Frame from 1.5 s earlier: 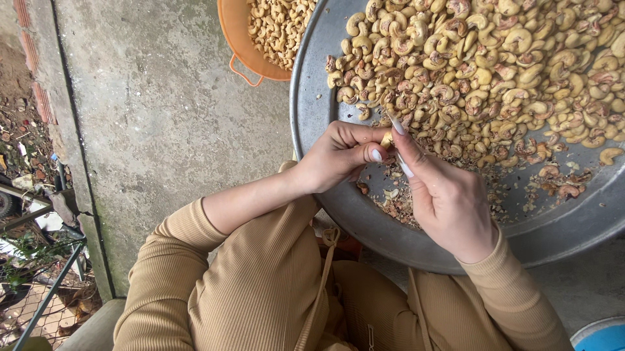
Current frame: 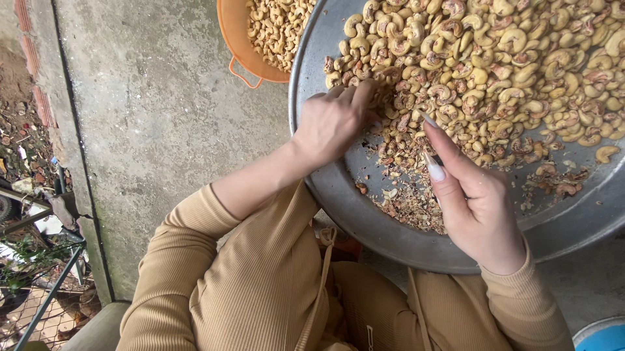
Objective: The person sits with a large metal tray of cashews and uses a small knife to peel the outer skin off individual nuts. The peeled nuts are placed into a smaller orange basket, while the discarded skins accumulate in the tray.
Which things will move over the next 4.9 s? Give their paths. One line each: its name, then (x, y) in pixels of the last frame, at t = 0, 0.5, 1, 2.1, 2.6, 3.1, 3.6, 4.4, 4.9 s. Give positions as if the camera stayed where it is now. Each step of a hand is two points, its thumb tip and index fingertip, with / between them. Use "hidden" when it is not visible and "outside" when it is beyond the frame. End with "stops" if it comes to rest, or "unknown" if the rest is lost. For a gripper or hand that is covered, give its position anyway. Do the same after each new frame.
small knife: (431, 158) (429, 158) (417, 159) (395, 157) (391, 159) (391, 159) (394, 165) (428, 151) (432, 155)
cashew nut: hidden (378, 110) (388, 114) (387, 138) (384, 143) (385, 143) (388, 143) hidden hidden
left hand: (349, 95)/(368, 88) (375, 110)/(374, 118) (379, 123)/(372, 126) (386, 154)/(402, 137) (379, 164)/(394, 148) (381, 160)/(398, 143) (381, 160)/(402, 141) (351, 133)/(377, 107) (298, 63)/(312, 57)
right hand: (435, 171)/(429, 130) (432, 173)/(425, 130) (418, 169)/(415, 125) (410, 171)/(397, 132) (412, 170)/(392, 136) (411, 169)/(394, 137) (409, 172)/(398, 131) (429, 158)/(448, 108) (434, 164)/(443, 116)

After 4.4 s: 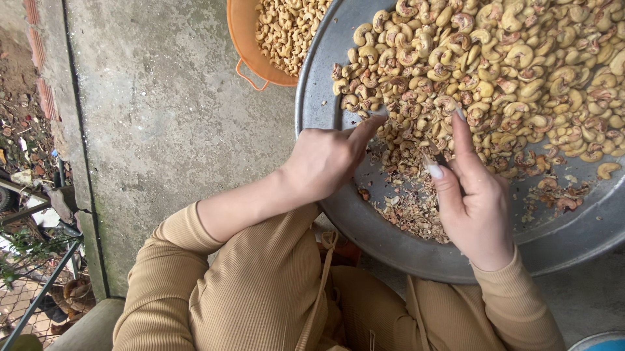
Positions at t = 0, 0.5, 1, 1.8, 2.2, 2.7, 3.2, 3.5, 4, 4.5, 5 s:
small knife: (433, 160) (437, 164) (430, 166) (421, 158) (417, 159) (413, 159) (412, 158) (417, 154) (413, 154) (413, 155) (409, 165)
cashew nut: hidden hidden hidden (397, 122) (403, 140) (404, 140) (402, 139) (403, 143) (400, 144) (400, 146) (398, 149)
left hand: (356, 139)/(384, 114) (308, 70)/(322, 65) (371, 119)/(381, 113) (382, 131)/(393, 99) (391, 153)/(414, 124) (395, 151)/(418, 125) (395, 151)/(416, 126) (395, 154)/(414, 132) (394, 155)/(414, 137) (394, 156)/(414, 141) (391, 159)/(411, 143)
right hand: (434, 167)/(454, 119) (438, 174)/(449, 127) (430, 177)/(437, 132) (422, 171)/(424, 127) (421, 171)/(419, 131) (419, 169)/(419, 130) (418, 170)/(416, 130) (427, 165)/(419, 130) (424, 167)/(415, 133) (425, 170)/(415, 134) (420, 176)/(412, 137)

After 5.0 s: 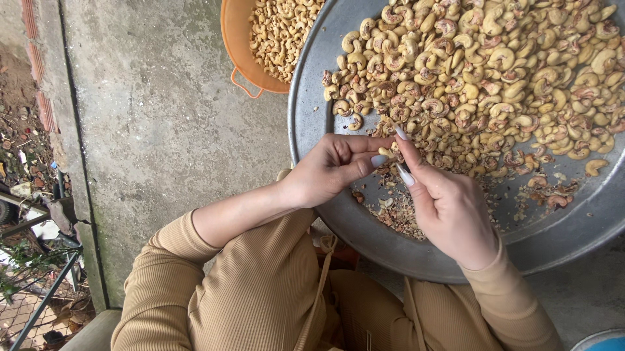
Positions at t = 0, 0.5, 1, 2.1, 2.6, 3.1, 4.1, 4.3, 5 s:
small knife: (400, 167) (437, 158) (428, 163) (399, 163) (403, 168) (398, 173) (393, 170) (395, 167) (392, 163)
cashew nut: (389, 152) (367, 143) hidden hidden hidden hidden hidden hidden hidden
left hand: (381, 161)/(401, 146) (358, 150)/(375, 139) (368, 118)/(371, 124) (381, 145)/(392, 140) (386, 153)/(406, 138) (384, 162)/(399, 146) (385, 169)/(394, 151) (384, 168)/(392, 155) (381, 161)/(396, 144)
right hand: (412, 177)/(402, 140) (436, 170)/(434, 128) (430, 177)/(423, 137) (409, 175)/(403, 137) (412, 181)/(407, 136) (407, 186)/(399, 143) (405, 186)/(393, 142) (410, 174)/(395, 139) (399, 178)/(399, 141)

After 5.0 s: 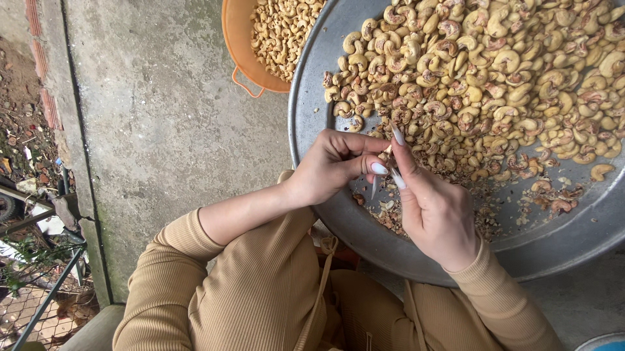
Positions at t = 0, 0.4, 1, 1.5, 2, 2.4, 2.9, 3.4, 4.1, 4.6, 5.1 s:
small knife: (393, 167) (418, 165) (421, 174) (407, 170) (397, 165) (398, 176) (405, 168) (416, 169) (433, 172) (429, 173) (387, 163)
cashew nut: (385, 153) (377, 130) hidden hidden hidden hidden hidden hidden hidden hidden hidden
cashew nut: hidden hidden hidden (380, 137) (384, 149) (386, 161) (383, 156) (383, 160) hidden hidden hidden
left hand: (381, 165)/(397, 147) (369, 137)/(379, 146) (359, 122)/(369, 123) (373, 136)/(396, 134) (385, 164)/(396, 138) (387, 176)/(398, 154) (384, 173)/(394, 152) (385, 177)/(394, 159) (359, 133)/(363, 148) (380, 154)/(382, 148) (371, 159)/(389, 145)
right hand: (400, 181)/(400, 145) (418, 179)/(422, 134) (432, 189)/(421, 148) (413, 184)/(408, 145) (407, 181)/(396, 145) (409, 191)/(393, 150) (410, 179)/(403, 142) (410, 176)/(396, 148) (436, 184)/(439, 142) (432, 185)/(429, 144) (402, 181)/(390, 147)

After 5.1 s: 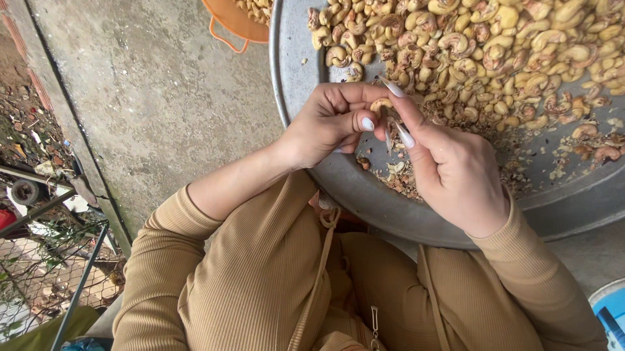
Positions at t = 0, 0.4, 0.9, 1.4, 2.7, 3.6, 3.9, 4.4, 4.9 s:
small knife: (394, 120) (394, 141) (396, 128) (396, 130) (392, 139) (393, 145) (391, 149) (396, 135) (394, 144)
cashew nut: (381, 104) (387, 118) (386, 117) (385, 112) (377, 121) (381, 128) (379, 130) (384, 110) (382, 115)
left hand: (374, 118)/(397, 97) (381, 130)/(402, 106) (387, 134)/(404, 101) (386, 128)/(401, 95) (381, 138)/(386, 118) (381, 142)/(385, 121) (382, 147)/(384, 129) (373, 127)/(392, 106) (377, 129)/(390, 100)
right hand: (413, 140)/(397, 101) (407, 151)/(397, 100) (406, 142)/(403, 100) (414, 135)/(402, 98) (402, 148)/(392, 104) (409, 157)/(390, 113) (409, 161)/(388, 118) (404, 150)/(398, 101) (406, 157)/(394, 107)

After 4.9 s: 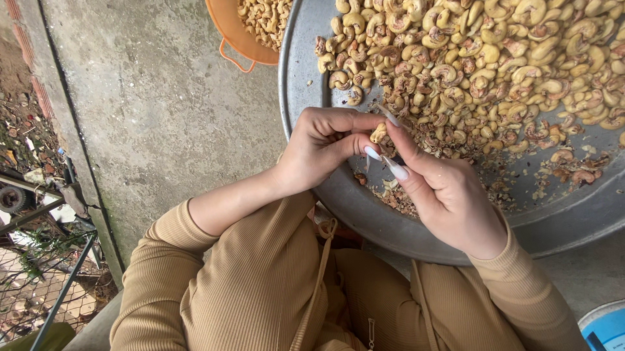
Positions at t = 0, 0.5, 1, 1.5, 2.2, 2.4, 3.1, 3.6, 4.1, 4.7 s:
small knife: (390, 160) (396, 145) (389, 138) (394, 138) (401, 140) (433, 138) (426, 148) (394, 130) (405, 142) (393, 146)
cashew nut: (379, 133) (380, 119) (384, 117) (385, 123) (387, 139) (356, 125) hidden hidden hidden hidden
cashew nut: hidden hidden hidden hidden hidden hidden (364, 107) (385, 113) (389, 123) (383, 131)
left hand: (374, 145)/(386, 120) (371, 136)/(388, 117) (376, 132)/(393, 108) (380, 141)/(394, 123) (377, 149)/(385, 142) (353, 137)/(371, 137) (367, 95)/(358, 94) (375, 109)/(397, 100) (381, 139)/(392, 113) (382, 150)/(392, 121)
right hand: (400, 172)/(390, 126) (402, 158)/(395, 116) (400, 153)/(400, 114) (405, 148)/(398, 113) (415, 153)/(402, 119) (432, 152)/(429, 109) (428, 161)/(416, 120) (406, 149)/(400, 108) (412, 155)/(407, 111) (403, 153)/(394, 117)

